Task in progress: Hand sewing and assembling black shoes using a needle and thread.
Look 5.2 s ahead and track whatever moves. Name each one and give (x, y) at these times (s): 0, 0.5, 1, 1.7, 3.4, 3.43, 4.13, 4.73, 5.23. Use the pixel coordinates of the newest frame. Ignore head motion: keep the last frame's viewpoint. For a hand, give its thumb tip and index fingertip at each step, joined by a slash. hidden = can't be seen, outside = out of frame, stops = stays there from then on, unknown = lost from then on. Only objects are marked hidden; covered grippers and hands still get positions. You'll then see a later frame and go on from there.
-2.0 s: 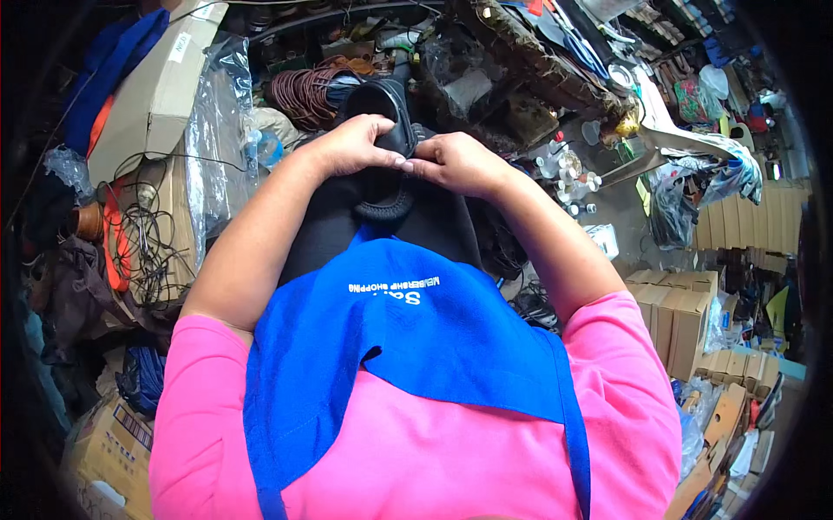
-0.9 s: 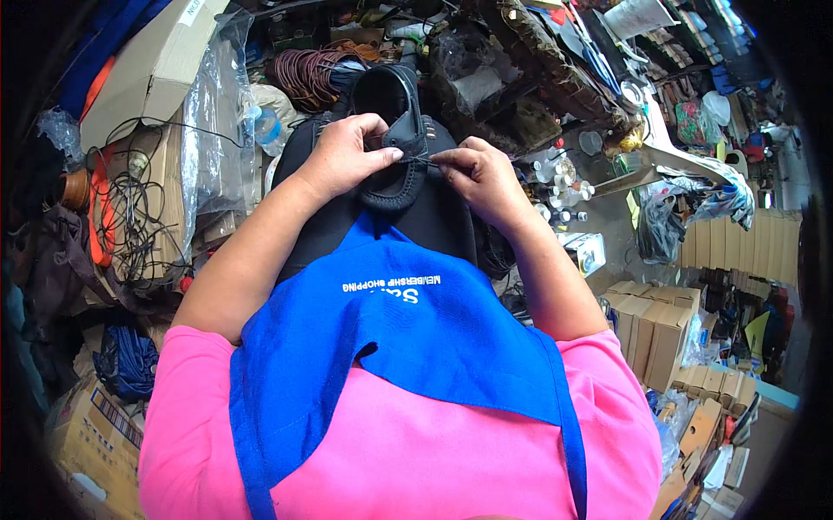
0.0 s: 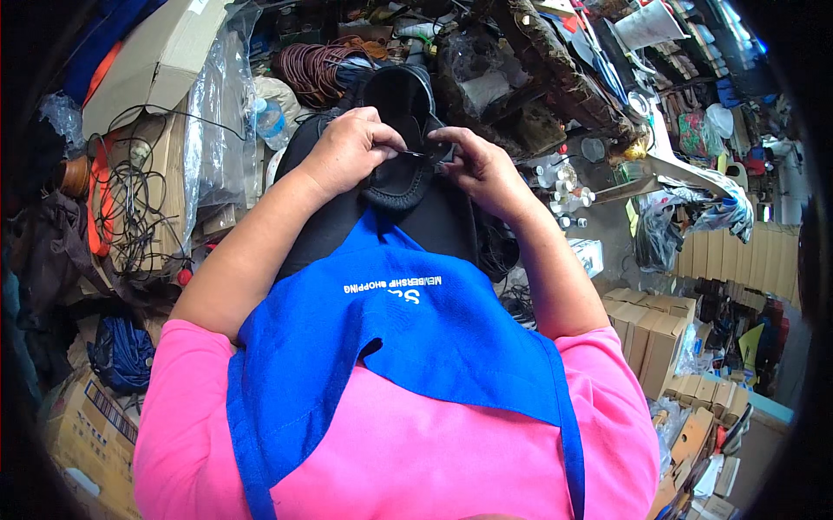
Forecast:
black leather shoe: (398, 138) (400, 139) (400, 137) (397, 135) (398, 136) (398, 136) (398, 136) (398, 136) (419, 93)
needle with black thread: (406, 152) (410, 153) (409, 153) (414, 160) (441, 156) (436, 154) (418, 160) (441, 160) (433, 137)
left hand: (389, 153)/(399, 147) (387, 153)/(400, 147) (386, 152)/(399, 147) (412, 162)/(417, 145) (119, 163)/(115, 167) (115, 163)/(112, 164) (352, 177)/(323, 185) (306, 152)/(359, 108) (410, 61)/(423, 43)
right hand: (451, 175)/(435, 139) (455, 172)/(436, 137) (456, 170)/(437, 137) (427, 163)/(433, 159) (586, 184)/(593, 190) (581, 183)/(589, 186) (429, 159)/(448, 166) (459, 153)/(458, 164) (538, 159)/(555, 141)

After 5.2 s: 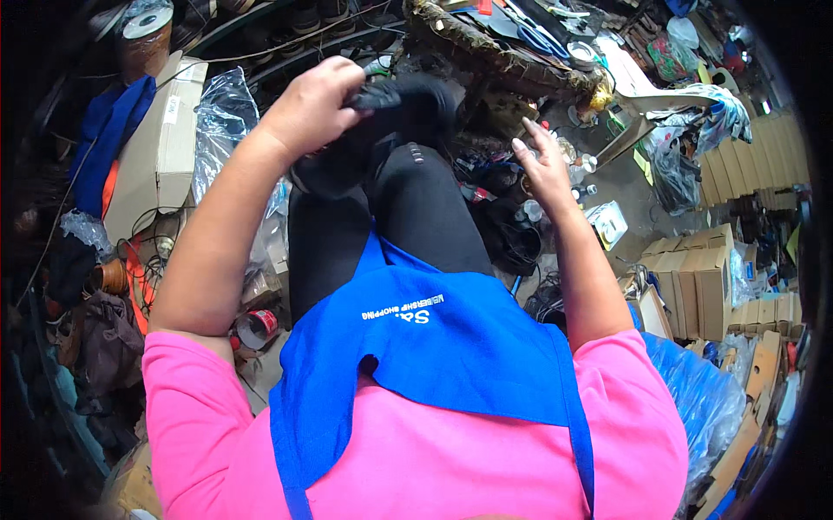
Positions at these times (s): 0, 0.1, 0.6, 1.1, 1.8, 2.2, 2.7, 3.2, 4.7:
black leather shoe: (375, 130) (369, 114) (339, 145) (334, 163) (324, 232) (323, 236) (325, 236) (319, 239) (322, 244)
needle with black thread: (402, 163) (396, 159) (358, 133) (373, 173) (438, 148) (393, 167) (331, 198) (314, 199) (314, 205)
left hand: (355, 107)/(358, 88) (345, 98)/(338, 73) (316, 137)/(313, 102) (290, 155)/(288, 119) (291, 209)/(294, 197) (295, 209)/(299, 201) (298, 207)/(301, 204) (295, 206)/(299, 204) (306, 213)/(305, 188)
right hand: (509, 146)/(521, 122) (487, 138)/(496, 111) (384, 155)/(376, 150) (419, 214)/(419, 224) (676, 118)/(657, 88) (717, 101)/(697, 68) (369, 186)/(343, 169) (337, 206)/(327, 201) (340, 207)/(314, 200)

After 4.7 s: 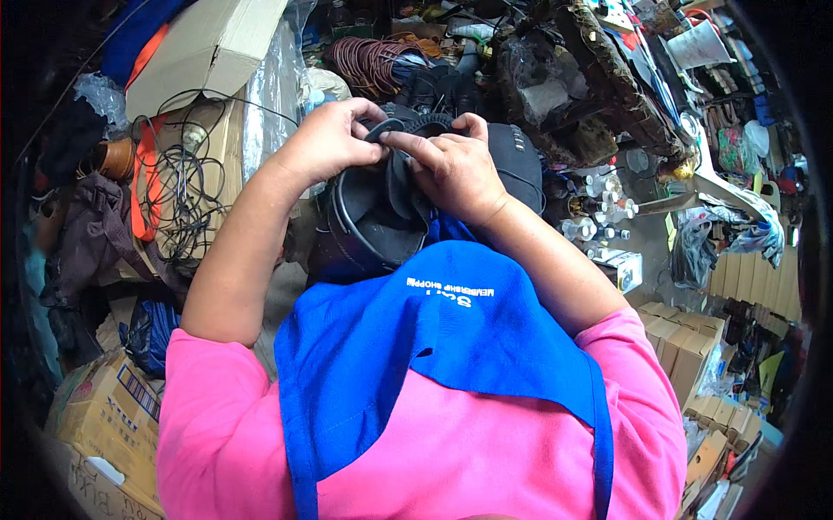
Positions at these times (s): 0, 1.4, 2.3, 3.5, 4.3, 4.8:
black leather shoe: (380, 192) (381, 184) (412, 141) (437, 141) (442, 138) (374, 140)
needle with black thread: (391, 148) (410, 146) (432, 119) hidden hidden (455, 128)
left hand: (379, 155)/(384, 126) (382, 145)/(387, 140) (390, 128)/(393, 104) (414, 169)/(426, 137) (409, 156)/(423, 132) (355, 106)/(392, 111)
right hand: (418, 162)/(394, 144) (430, 153)/(420, 152) (440, 143)/(441, 129) (446, 145)/(439, 130) (442, 132)/(439, 124) (479, 144)/(470, 129)

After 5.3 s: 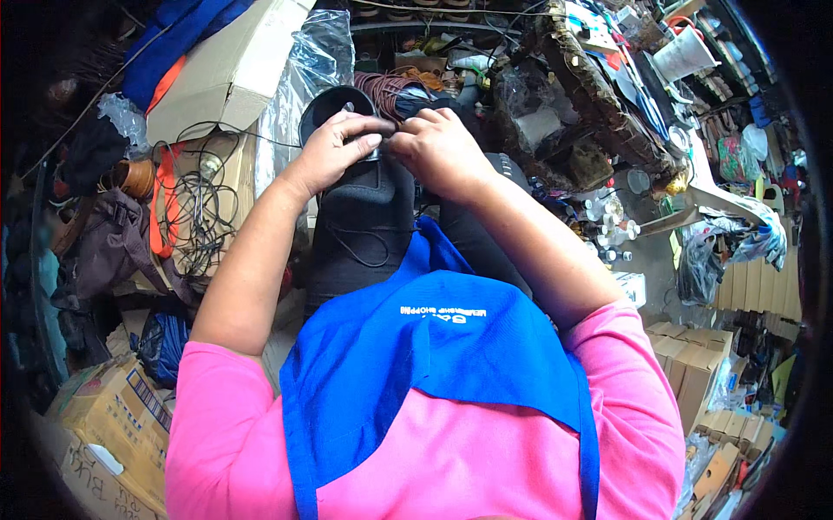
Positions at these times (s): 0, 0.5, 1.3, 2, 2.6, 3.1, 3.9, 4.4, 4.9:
black leather shoe: (351, 153) (346, 159) (323, 161) (335, 162) (361, 175) (361, 194) (363, 186) (367, 189) (356, 185)
needle with black thread: (383, 143) (385, 156) (541, 154) (492, 200) (447, 139) (387, 189) (400, 179) (404, 187) (432, 183)
left hand: (377, 140)/(386, 122) (374, 144)/(369, 144) (352, 167)/(349, 162) (352, 162)/(351, 163) (360, 182)/(358, 157) (369, 179)/(378, 160) (381, 166)/(373, 154) (382, 167)/(376, 152) (381, 158)/(367, 152)
right hand: (402, 151)/(394, 147) (415, 161)/(402, 153) (565, 156)/(560, 159) (674, 212)/(666, 223) (469, 153)/(463, 134) (402, 206)/(403, 189) (413, 211)/(411, 185) (429, 207)/(419, 190) (455, 144)/(460, 134)

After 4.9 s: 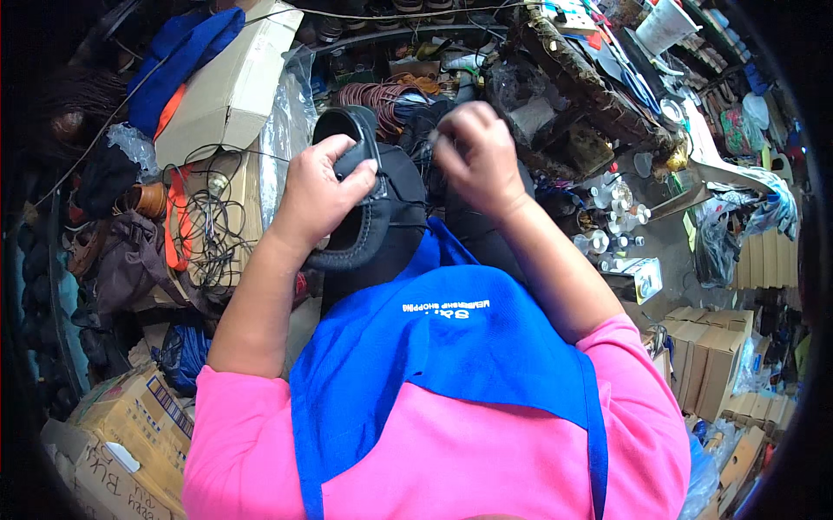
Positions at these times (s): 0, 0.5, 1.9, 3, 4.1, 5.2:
black leather shoe: (351, 191) (352, 167) (360, 169) (358, 167) (358, 168) (375, 175)
needle with black thread: (423, 182) (416, 174) (480, 217) (490, 180) (398, 178) (415, 170)
left hand: (372, 164)/(359, 159) (371, 130)/(358, 139) (372, 175)/(362, 169) (364, 176)/(356, 171) (364, 175)/(372, 167) (389, 169)/(403, 159)
right hand: (441, 143)/(445, 133) (429, 169)/(433, 190) (547, 253)/(549, 255) (604, 160)/(600, 145) (415, 180)/(402, 169) (428, 171)/(417, 168)

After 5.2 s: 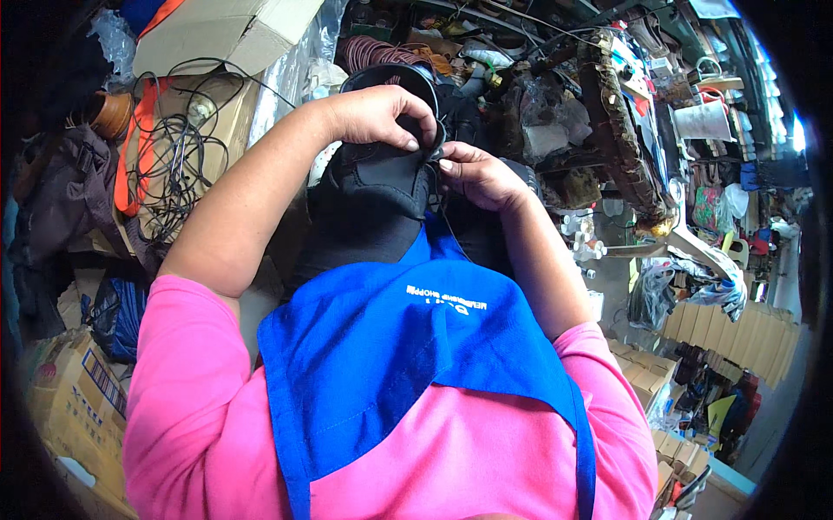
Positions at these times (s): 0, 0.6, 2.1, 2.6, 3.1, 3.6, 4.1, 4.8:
black leather shoe: (388, 149) (384, 147) (374, 135) (385, 137) (390, 141) (387, 139) (380, 139) (378, 136)
needle with black thread: (433, 159) (428, 153) (363, 166) (379, 164) (408, 146) (406, 145) (395, 146) (408, 148)
left hand: (410, 151)/(426, 144) (408, 146)/(421, 138) (302, 58)/(321, 53) (283, 51)/(311, 24) (390, 145)/(398, 140) (391, 145)/(399, 140) (382, 144)/(393, 140) (422, 123)/(398, 110)
right hand: (444, 163)/(432, 156) (442, 160)/(439, 155) (388, 170)/(395, 106) (394, 168)/(402, 125) (443, 154)/(433, 133) (444, 153)/(433, 128) (418, 165)/(418, 142) (413, 152)/(416, 141)

